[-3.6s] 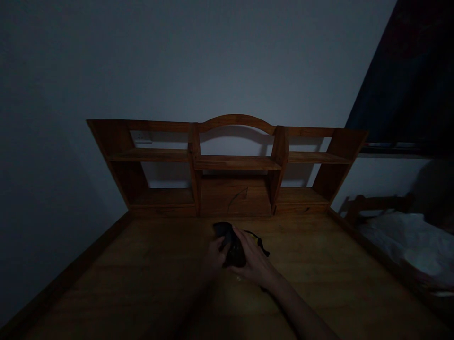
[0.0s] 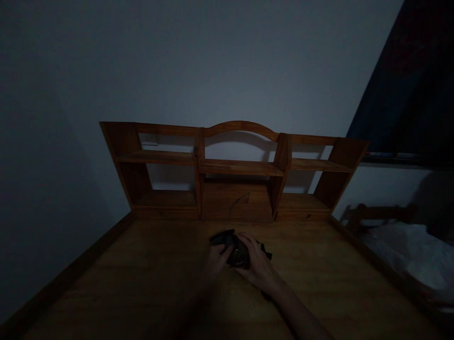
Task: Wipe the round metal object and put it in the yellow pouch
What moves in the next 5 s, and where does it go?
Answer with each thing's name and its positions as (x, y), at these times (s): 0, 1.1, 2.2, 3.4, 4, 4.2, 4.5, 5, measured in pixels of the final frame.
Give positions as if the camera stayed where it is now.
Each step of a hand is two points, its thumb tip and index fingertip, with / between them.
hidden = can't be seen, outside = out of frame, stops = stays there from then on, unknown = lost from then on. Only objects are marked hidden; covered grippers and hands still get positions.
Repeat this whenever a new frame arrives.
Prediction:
round shiny metal object: (240, 254) (242, 255) (237, 260) (235, 261) (239, 256) stops
yellow and gray cloth with black trim: (226, 241) (227, 243) hidden (235, 245) (238, 245) (242, 246) (229, 240) (229, 239)
left hand: (234, 246)/(234, 252) (236, 249)/(236, 242) unknown
right hand: (237, 267)/(239, 238) (237, 268)/(239, 238) (230, 277)/(236, 237) (230, 275)/(234, 239) (234, 270)/(237, 237) (234, 273)/(235, 237) (233, 274)/(236, 238) (239, 264)/(234, 240)

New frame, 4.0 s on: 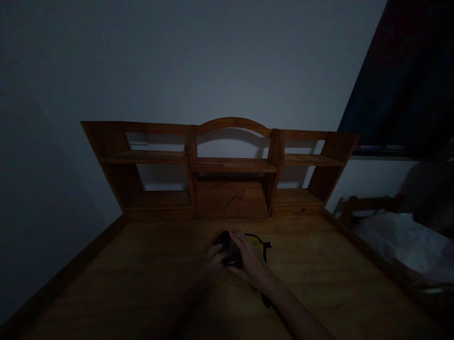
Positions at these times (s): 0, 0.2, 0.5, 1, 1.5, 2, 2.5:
yellow and gray cloth with black trim: (234, 242) (238, 243) (225, 237) (225, 236) (225, 235) (227, 236) (222, 237)
left hand: (232, 249)/(233, 250) (231, 254)/(233, 249) (221, 244)/(222, 240) unknown

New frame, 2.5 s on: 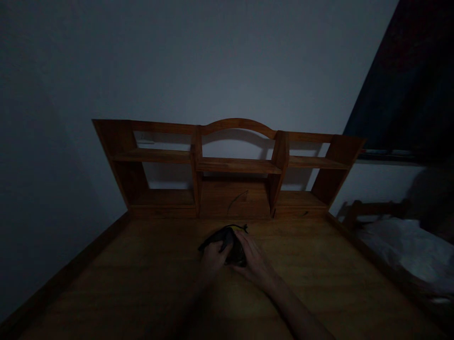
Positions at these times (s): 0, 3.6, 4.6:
left hand: (231, 243)/(232, 249) (233, 245)/(235, 240) (234, 246)/(235, 242)

